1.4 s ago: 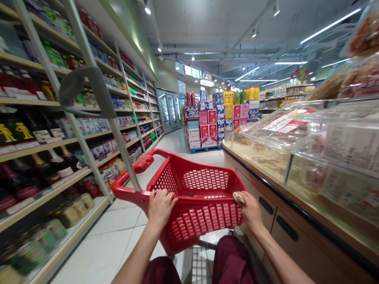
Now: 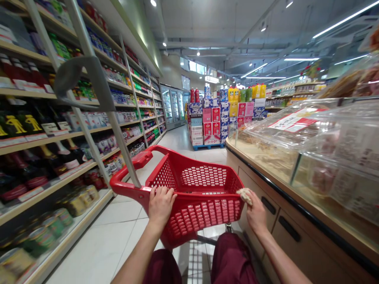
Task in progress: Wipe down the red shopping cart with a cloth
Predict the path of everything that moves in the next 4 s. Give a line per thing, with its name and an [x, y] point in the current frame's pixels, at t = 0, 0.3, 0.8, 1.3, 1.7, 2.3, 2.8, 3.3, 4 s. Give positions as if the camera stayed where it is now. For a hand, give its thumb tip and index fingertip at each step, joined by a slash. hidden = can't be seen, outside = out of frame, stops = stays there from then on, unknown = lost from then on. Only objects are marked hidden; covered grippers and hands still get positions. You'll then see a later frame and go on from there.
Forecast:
crumpled off-white cloth: [244, 196] [225, 197] [240, 196] [235, 199] [233, 189] [241, 192] [244, 192] [235, 191] [206, 193]
left hand: [174, 194]/[174, 191] [175, 194]/[174, 191] [176, 194]/[175, 192] [176, 194]/[175, 191] [177, 195]/[175, 192] [177, 195]/[176, 192] [177, 195]/[176, 192] [178, 195]/[177, 192] [178, 197]/[183, 189]
right hand: [244, 201]/[239, 191] [230, 202]/[224, 194] [239, 201]/[234, 192] [238, 196]/[234, 190] [236, 192]/[233, 182] [244, 197]/[239, 188] [243, 197]/[236, 186] [237, 199]/[230, 186] [213, 197]/[206, 189]

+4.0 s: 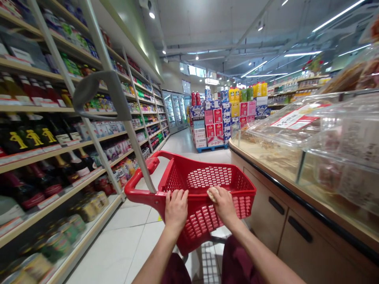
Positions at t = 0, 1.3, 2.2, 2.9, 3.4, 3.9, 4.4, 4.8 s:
crumpled off-white cloth: [212, 194] [166, 189] [178, 200] [200, 211] [211, 203] [225, 198] [241, 209] [248, 211]
left hand: [186, 199]/[189, 191] [148, 201]/[151, 187] [148, 203]/[146, 188] [174, 206]/[180, 190] [184, 203]/[187, 190] [188, 211]/[194, 193] stops
right hand: [220, 198]/[212, 190] [173, 193]/[164, 185] [184, 210]/[175, 203] [203, 214]/[194, 206] [218, 210]/[209, 200] [231, 212]/[223, 201] [245, 214]/[237, 204] [255, 214]/[247, 205]

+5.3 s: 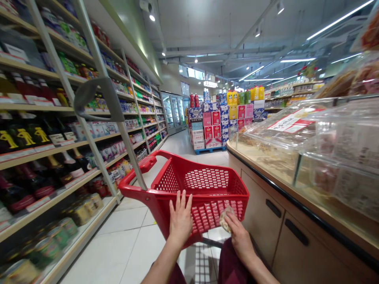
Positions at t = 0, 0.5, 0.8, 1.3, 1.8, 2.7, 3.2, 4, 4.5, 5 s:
crumpled off-white cloth: [226, 219] [211, 206] [207, 219] [189, 199] [177, 216] [151, 218] [175, 200] [207, 199] [221, 216] [224, 207]
left hand: [187, 213]/[191, 194] [185, 214]/[189, 196] [180, 218]/[187, 199] [168, 220]/[173, 200] [146, 225]/[150, 206] [134, 228]/[136, 206] [153, 219]/[156, 198] [185, 218]/[190, 198] [200, 219]/[203, 201] [205, 224]/[212, 204]
right hand: [234, 222]/[223, 211] [219, 218]/[209, 207] [211, 222]/[201, 215] [195, 213]/[187, 206] [176, 220]/[169, 218] [149, 221]/[142, 220] [181, 211]/[171, 206] [212, 213]/[204, 206] [225, 217]/[214, 210] [232, 216]/[222, 206]

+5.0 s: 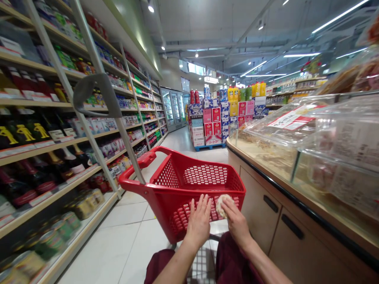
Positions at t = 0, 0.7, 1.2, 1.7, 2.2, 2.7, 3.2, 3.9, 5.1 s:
crumpled off-white cloth: [223, 204] [239, 213] [227, 195] [208, 201] [204, 215] [185, 203] [163, 193] [147, 189] [180, 191]
left hand: [203, 220]/[211, 201] [206, 220]/[214, 201] [196, 215]/[200, 197] [184, 216]/[188, 197] [178, 218]/[183, 199] [166, 219]/[172, 200] [146, 219]/[147, 199] [139, 214]/[136, 195] [167, 190]/[166, 187]
right hand: [230, 213]/[220, 203] [245, 214]/[235, 204] [232, 209]/[225, 198] [213, 211]/[202, 205] [203, 216]/[193, 212] [190, 212]/[181, 206] [165, 204]/[156, 201] [153, 197]/[142, 190] [184, 195]/[179, 191]

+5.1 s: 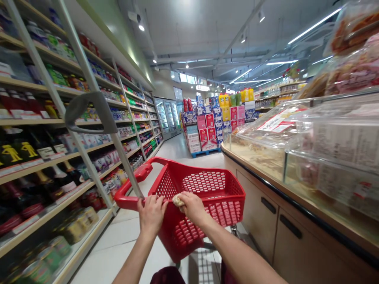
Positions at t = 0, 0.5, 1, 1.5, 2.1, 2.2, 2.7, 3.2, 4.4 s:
crumpled off-white cloth: [178, 200] [199, 199] [217, 197] [221, 196] [219, 194] [235, 194] [233, 193] [238, 192] [206, 197]
left hand: [165, 200]/[163, 197] [167, 203]/[166, 197] [171, 201]/[170, 196] [172, 204]/[171, 195] [174, 209]/[170, 197] [173, 210]/[170, 198] [175, 213]/[170, 199] [176, 215]/[173, 197] [173, 217]/[173, 198]
right hand: [182, 204]/[177, 200] [201, 206]/[195, 195] [221, 203]/[216, 193] [217, 201]/[217, 193] [220, 198]/[217, 195] [231, 195]/[228, 193] [232, 196]/[230, 190] [239, 198]/[233, 190] [212, 203]/[204, 197]

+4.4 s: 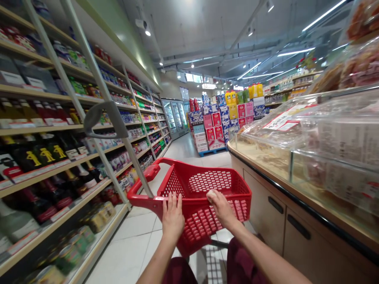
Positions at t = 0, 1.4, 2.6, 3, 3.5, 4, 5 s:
crumpled off-white cloth: [211, 195] [231, 193] [198, 199] [204, 198] [196, 204] [179, 203] [195, 204]
left hand: [180, 213]/[180, 195] [187, 217]/[184, 198] [187, 219]/[185, 199] [191, 217]/[189, 199] [192, 200]/[194, 199] [175, 201]/[181, 194] [196, 205]/[195, 196]
right hand: [217, 201]/[209, 195] [233, 199]/[227, 191] [205, 206]/[196, 197] [208, 200]/[205, 193] [214, 201]/[212, 189] [214, 202]/[210, 195] [215, 202]/[210, 199]

